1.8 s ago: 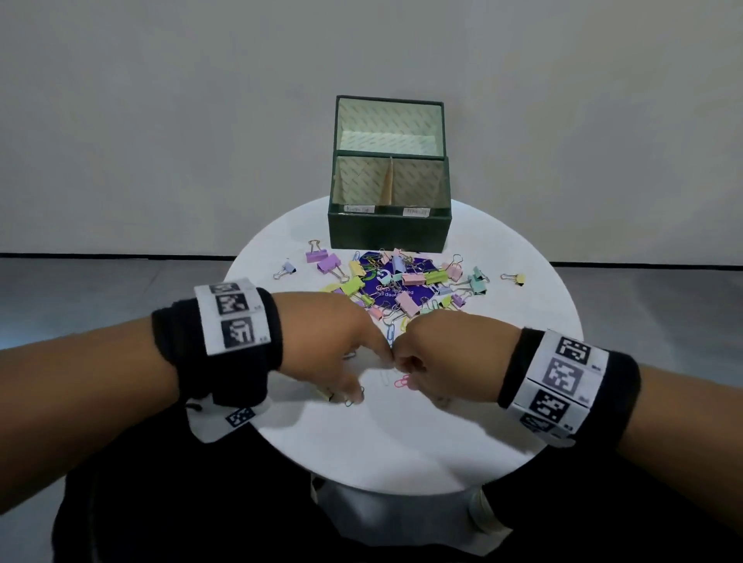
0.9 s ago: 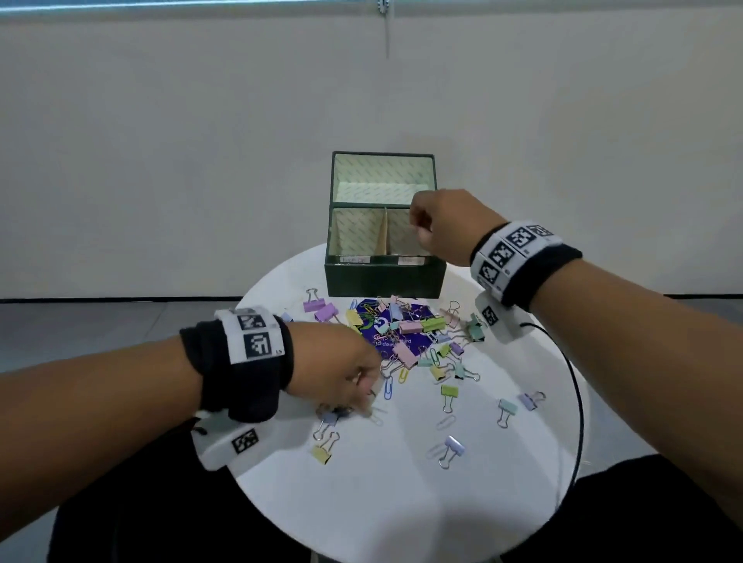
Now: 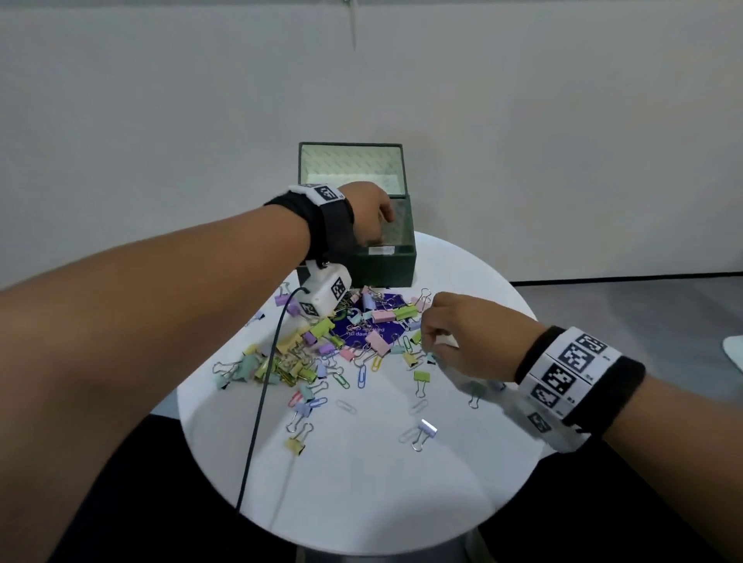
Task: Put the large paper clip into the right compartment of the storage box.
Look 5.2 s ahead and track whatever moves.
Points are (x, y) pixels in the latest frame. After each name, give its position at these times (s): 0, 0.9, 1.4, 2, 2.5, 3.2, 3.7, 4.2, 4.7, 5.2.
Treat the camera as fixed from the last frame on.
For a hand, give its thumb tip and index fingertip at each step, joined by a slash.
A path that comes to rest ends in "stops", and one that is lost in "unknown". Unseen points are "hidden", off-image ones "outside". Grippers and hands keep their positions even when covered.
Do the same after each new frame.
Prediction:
left hand: (377, 235)/(390, 222) (372, 381)/(370, 378) (387, 342)/(411, 348) (384, 360)/(399, 342) (359, 347)/(360, 346) (345, 321)/(345, 313) (360, 352)/(350, 348) (359, 346)/(356, 343) (354, 326)/(336, 339) (366, 392)/(350, 370)
right hand: (432, 344)/(428, 348) (422, 350)/(411, 355) (432, 329)/(412, 331) (414, 346)/(415, 351) (413, 338)/(394, 341) (407, 322)/(406, 326) (417, 357)/(422, 363) (411, 346)/(415, 354) (428, 264)/(429, 269) (432, 339)/(432, 337)

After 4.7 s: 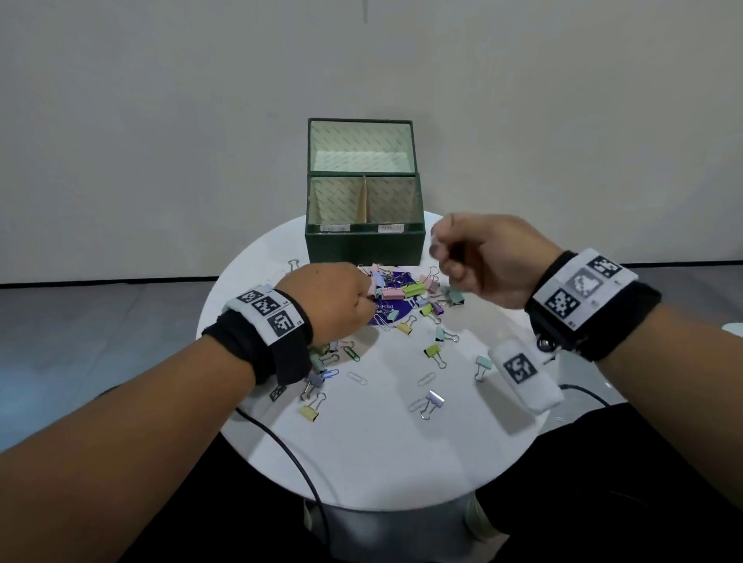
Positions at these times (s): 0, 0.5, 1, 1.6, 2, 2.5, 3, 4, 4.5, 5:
left hand: (367, 299)/(349, 310) (379, 360)/(363, 341) (362, 354)/(354, 357) (350, 354)/(354, 352) (352, 331)/(343, 331) (311, 368)/(323, 353) (323, 363)/(305, 348) (300, 356)/(297, 350) (306, 346)/(299, 353) (390, 186)/(398, 192)
right hand: (441, 238)/(443, 243) (442, 312)/(443, 310) (429, 373)/(434, 371) (380, 316)/(382, 317) (382, 308)/(391, 317) (361, 375)/(344, 355) (345, 374)/(342, 350) (369, 290)/(378, 293) (391, 199)/(379, 184) (466, 272)/(459, 256)

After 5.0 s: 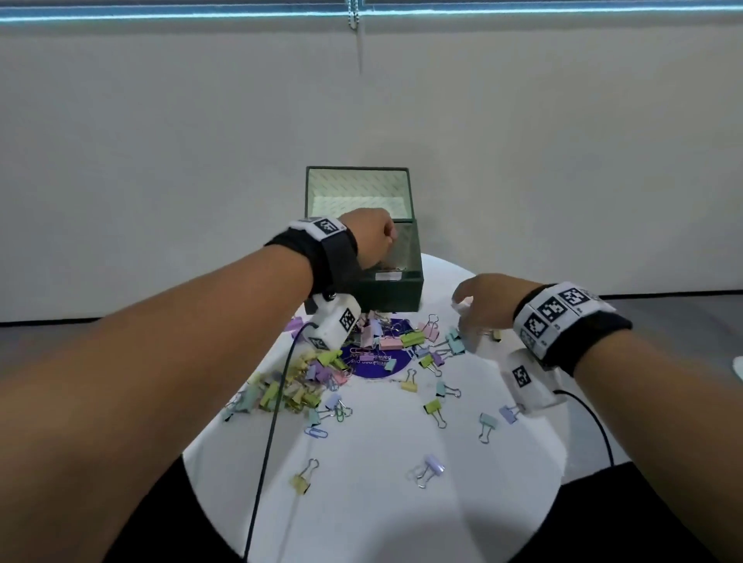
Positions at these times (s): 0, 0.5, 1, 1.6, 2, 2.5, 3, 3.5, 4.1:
left hand: (386, 235)/(394, 241) (334, 298)/(342, 299) (314, 335)/(322, 330) (315, 333)/(323, 332) (307, 317)/(300, 316) (315, 340)/(321, 340) (301, 317)/(319, 300) (324, 365)/(316, 357) (318, 378)/(313, 363)
right hand: (466, 323)/(458, 304) (440, 320)/(427, 308) (411, 326)/(411, 338) (363, 355)/(347, 321) (366, 346)/(359, 328) (363, 334)/(353, 331) (351, 313)/(356, 325) (357, 327)/(348, 324) (331, 380)/(325, 384)

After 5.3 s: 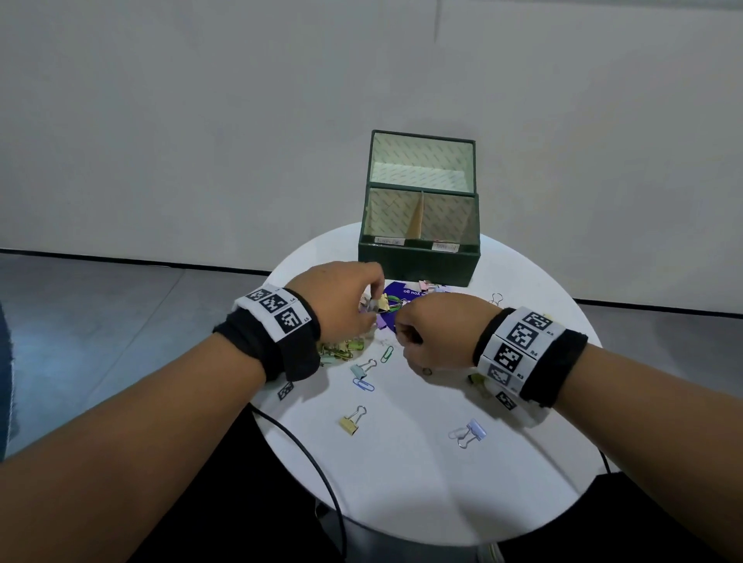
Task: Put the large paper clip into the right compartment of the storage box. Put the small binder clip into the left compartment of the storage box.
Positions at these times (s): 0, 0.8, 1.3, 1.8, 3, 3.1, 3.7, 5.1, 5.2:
small yellow binder clip: hidden hidden hidden hidden hidden hidden hidden (370, 231) (387, 206)
small pale blue binder clip: hidden (315, 292) (315, 292) (315, 292) (315, 292) (315, 292) hidden (322, 250) (341, 220)
left hand: (380, 316)/(377, 302) (380, 376)/(374, 374) (372, 373)/(376, 365) (376, 361)/(380, 365) (386, 228)/(396, 227) (340, 266)/(348, 267) (321, 312)/(319, 308) (336, 268)/(328, 254) (353, 230)/(349, 218)
right hand: (411, 345)/(416, 344) (431, 237)/(438, 245) (418, 269)/(411, 273) (404, 357)/(400, 361) (464, 234)/(457, 232) (437, 268)/(427, 270) (382, 336)/(369, 340) (367, 245)/(373, 237) (379, 215)/(391, 212)

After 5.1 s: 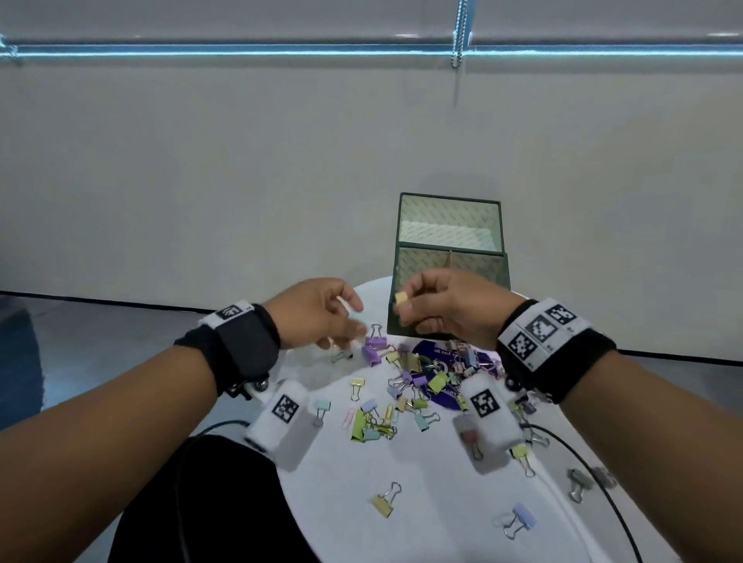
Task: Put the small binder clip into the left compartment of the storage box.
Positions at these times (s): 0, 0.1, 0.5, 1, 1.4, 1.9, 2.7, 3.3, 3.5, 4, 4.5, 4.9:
small yellow binder clip: (402, 298) (417, 272) hidden hidden hidden hidden hidden hidden hidden hidden hidden hidden
small pale blue binder clip: (352, 313) (370, 283) hidden hidden hidden hidden hidden hidden hidden hidden hidden hidden
small yellow binder clip: hidden hidden hidden (413, 360) (414, 359) (429, 297) (414, 292) (405, 290) stops
purple binder clip: (371, 354) (371, 354) (371, 354) (371, 354) (371, 351) (386, 325) (410, 281) (423, 290) stops
purple binder clip: (376, 341) (376, 341) (376, 341) (376, 341) (376, 341) (376, 341) (376, 341) (376, 341) (381, 340) (370, 318) (378, 342) hidden
left hand: (367, 333)/(358, 318) (383, 294)/(379, 282) (391, 275)/(390, 278) (348, 358)/(339, 354) (375, 360)/(387, 351) (381, 320)/(381, 324) (415, 280)/(413, 282) (394, 282)/(400, 285) (384, 344)/(387, 330) (375, 319)/(370, 327) (387, 352)/(397, 353) (393, 371)/(399, 361)
right hand: (399, 313)/(405, 304) (409, 280)/(421, 277) (441, 280)/(442, 277) (430, 385)/(425, 373) (421, 363)/(419, 351) (428, 296)/(421, 286) (549, 330)/(545, 333) (587, 388)/(566, 372) (581, 386)/(565, 379) (457, 353)/(454, 355) (421, 355)/(413, 352) (429, 275)/(425, 269)

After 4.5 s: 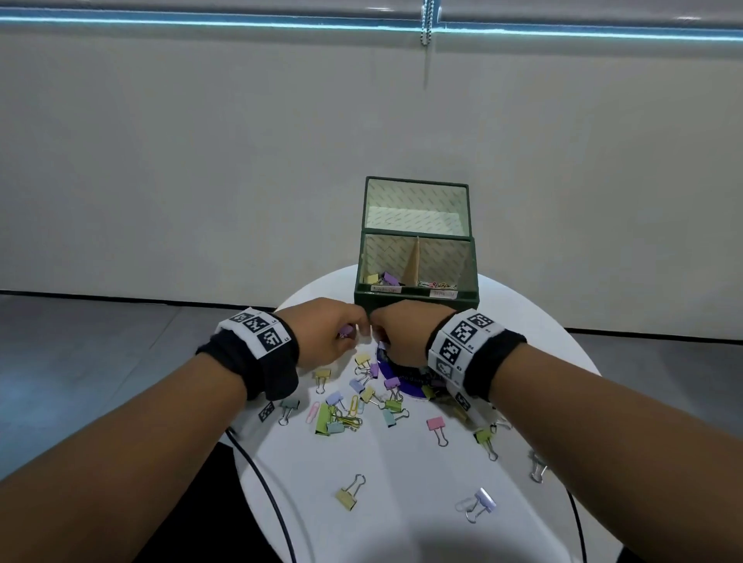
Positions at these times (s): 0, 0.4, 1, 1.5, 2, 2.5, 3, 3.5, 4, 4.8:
small yellow binder clip: (322, 376) (322, 376) (322, 376) (322, 376) (322, 376) (322, 376) (329, 340) hidden hidden hidden
small pink binder clip: hidden hidden (496, 355) (496, 355) (496, 355) (493, 353) (491, 318) (396, 272) hidden hidden
teal binder clip: (518, 373) (518, 373) (518, 373) (518, 373) (518, 373) (518, 373) (518, 373) (518, 373) (518, 373) (522, 340)
green and teal binder clips: (326, 421) (326, 421) (326, 421) (326, 421) (326, 421) (326, 421) (326, 421) (326, 421) (326, 421) (326, 380)
left hand: (354, 342)/(365, 342) (361, 361)/(368, 350) (382, 258)/(387, 257) (363, 297)/(370, 288) (301, 406)/(304, 392) (312, 349)/(332, 359) (332, 344)/(321, 337) (387, 256)/(389, 239) (360, 313)/(377, 306) (331, 404)/(343, 368)
right hand: (389, 344)/(382, 340) (395, 263)/(391, 256) (538, 337)/(519, 337) (515, 373)/(507, 351) (511, 333)/(509, 332) (494, 352)/(495, 348) (495, 309)/(501, 317) (407, 257)/(398, 247) (517, 321)/(509, 319) (529, 348)/(541, 344)

